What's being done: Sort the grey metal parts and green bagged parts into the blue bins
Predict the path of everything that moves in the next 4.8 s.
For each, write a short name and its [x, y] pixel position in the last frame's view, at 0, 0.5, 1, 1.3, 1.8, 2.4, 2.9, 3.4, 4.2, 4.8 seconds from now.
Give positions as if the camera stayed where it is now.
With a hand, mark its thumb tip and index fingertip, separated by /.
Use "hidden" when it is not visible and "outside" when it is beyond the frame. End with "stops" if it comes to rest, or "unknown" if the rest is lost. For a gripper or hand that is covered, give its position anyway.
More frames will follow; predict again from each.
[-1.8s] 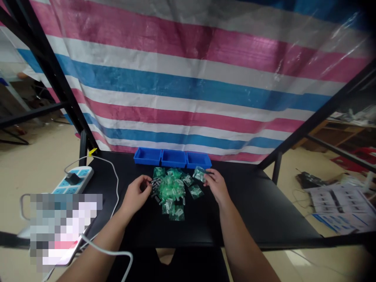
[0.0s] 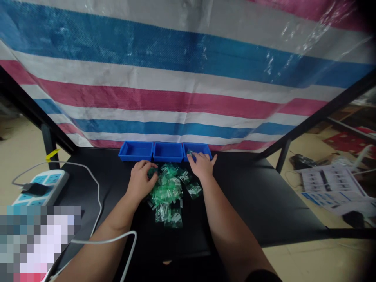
green bag of parts: [186, 177] [186, 177] [186, 177] [186, 177] [186, 174] [195, 158] [191, 154] [191, 154] hidden hidden
green bag of parts: hidden hidden hidden hidden hidden hidden [173, 171] [174, 170] [192, 153] [192, 153]
left hand: [155, 172]/[157, 168] [155, 170]/[155, 159] [154, 170]/[154, 162] [154, 170]/[154, 161] [157, 171]/[159, 165] [159, 171]/[161, 169] [159, 174]/[162, 172] stops
right hand: [189, 154]/[191, 154] [191, 154]/[191, 160] [193, 156]/[192, 157] [198, 161]/[196, 157] [188, 176]/[185, 168] [200, 157]/[200, 153] [192, 161]/[194, 161] [182, 170]/[177, 170] [199, 158]/[202, 157] [183, 177]/[183, 175]

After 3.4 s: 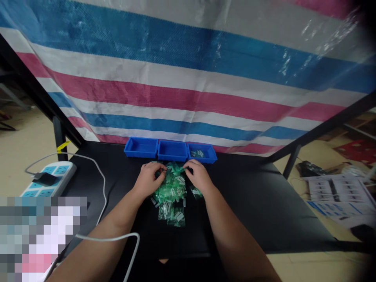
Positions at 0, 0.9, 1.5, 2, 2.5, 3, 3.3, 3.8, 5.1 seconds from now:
green bag of parts: [179, 169] [198, 153] [198, 153] hidden hidden hidden hidden hidden hidden
green bag of parts: hidden [186, 182] [189, 178] [206, 157] [209, 173] [203, 168] [203, 154] [198, 153] [198, 153]
right hand: [187, 169]/[182, 169] [205, 158]/[207, 157] [188, 177]/[188, 174] [210, 154]/[217, 155] [209, 168]/[212, 164] [207, 164]/[208, 164] [214, 155]/[220, 155] [200, 157]/[199, 153] [185, 173]/[180, 167]

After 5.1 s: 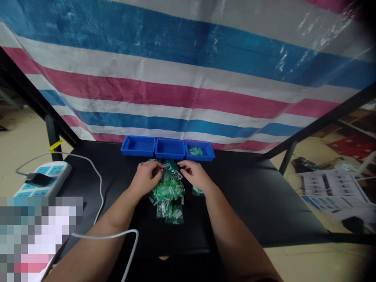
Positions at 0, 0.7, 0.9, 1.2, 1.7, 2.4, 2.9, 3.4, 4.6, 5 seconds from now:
green bag of parts: [172, 167] [200, 152] [207, 150] [209, 149] [212, 147] [209, 149] [202, 146] [199, 151] stops
green bag of parts: [197, 190] [197, 190] [197, 190] [197, 190] [197, 190] [197, 190] [197, 190] [197, 190] [205, 193] [202, 195]
right hand: [183, 171]/[178, 165] [207, 152]/[208, 153] [214, 150]/[218, 152] [211, 155]/[214, 150] [214, 152]/[213, 147] [207, 153]/[208, 150] [206, 151]/[207, 145] [202, 153]/[202, 151] [199, 184]/[197, 180] [201, 189]/[199, 185]

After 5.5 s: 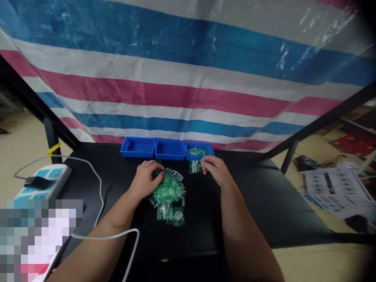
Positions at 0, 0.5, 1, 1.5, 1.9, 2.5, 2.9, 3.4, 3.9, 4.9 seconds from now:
green bag of parts: [196, 166] [200, 152] [198, 151] [197, 151] [197, 151] hidden hidden hidden hidden hidden
green bag of parts: hidden hidden [172, 183] [171, 180] [184, 167] [195, 151] [198, 151] [198, 151] hidden hidden
green bag of parts: hidden hidden hidden hidden hidden hidden [166, 183] [166, 180] [199, 148] [197, 151]
right hand: [201, 162]/[200, 162] [205, 155]/[206, 152] [201, 153]/[200, 150] [168, 184]/[166, 172] [187, 164]/[186, 164] [196, 153]/[195, 151] [185, 161]/[182, 156] [172, 177]/[161, 170] [204, 152]/[203, 146] [167, 193]/[162, 178]

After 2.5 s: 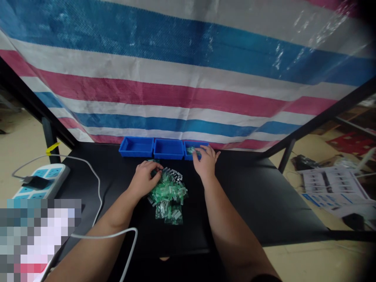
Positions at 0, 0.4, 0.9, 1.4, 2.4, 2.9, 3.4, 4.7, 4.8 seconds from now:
green bag of parts: hidden [165, 182] [164, 179] [197, 148] [195, 150] [195, 150] hidden hidden hidden
green bag of parts: hidden hidden hidden [170, 190] [168, 186] [174, 182] [197, 150] stops
green bag of parts: hidden hidden hidden [181, 195] [181, 195] [181, 195] [181, 195] [191, 197] [191, 195]
right hand: [194, 152]/[194, 150] [183, 161]/[180, 155] [170, 176]/[159, 169] [203, 151]/[201, 146] [166, 191]/[161, 177] [176, 173]/[173, 172] [207, 152]/[210, 151] [193, 194]/[194, 194] [193, 192]/[194, 192]

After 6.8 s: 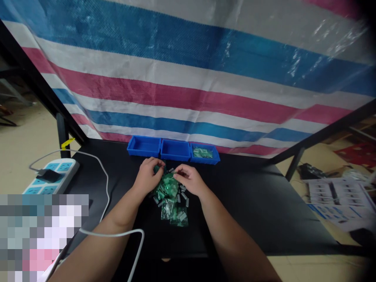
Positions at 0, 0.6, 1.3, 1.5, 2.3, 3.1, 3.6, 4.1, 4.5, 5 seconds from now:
green bag of parts: [170, 184] [208, 154] [202, 153] [202, 153] hidden hidden hidden hidden hidden hidden
green bag of parts: hidden [171, 190] [171, 190] [171, 190] [202, 155] [200, 152] [203, 152] [203, 152] hidden hidden
green bag of parts: hidden [161, 193] [161, 193] [161, 193] [161, 193] [161, 193] [161, 193] [162, 192] [202, 153] [205, 154]
right hand: [174, 175]/[175, 174] [214, 156]/[221, 154] [207, 157]/[206, 155] [196, 165]/[196, 160] [206, 157]/[207, 157] [201, 155]/[199, 152] [188, 168]/[185, 161] [165, 190]/[163, 186] [206, 158]/[204, 156] [216, 155]/[214, 149]

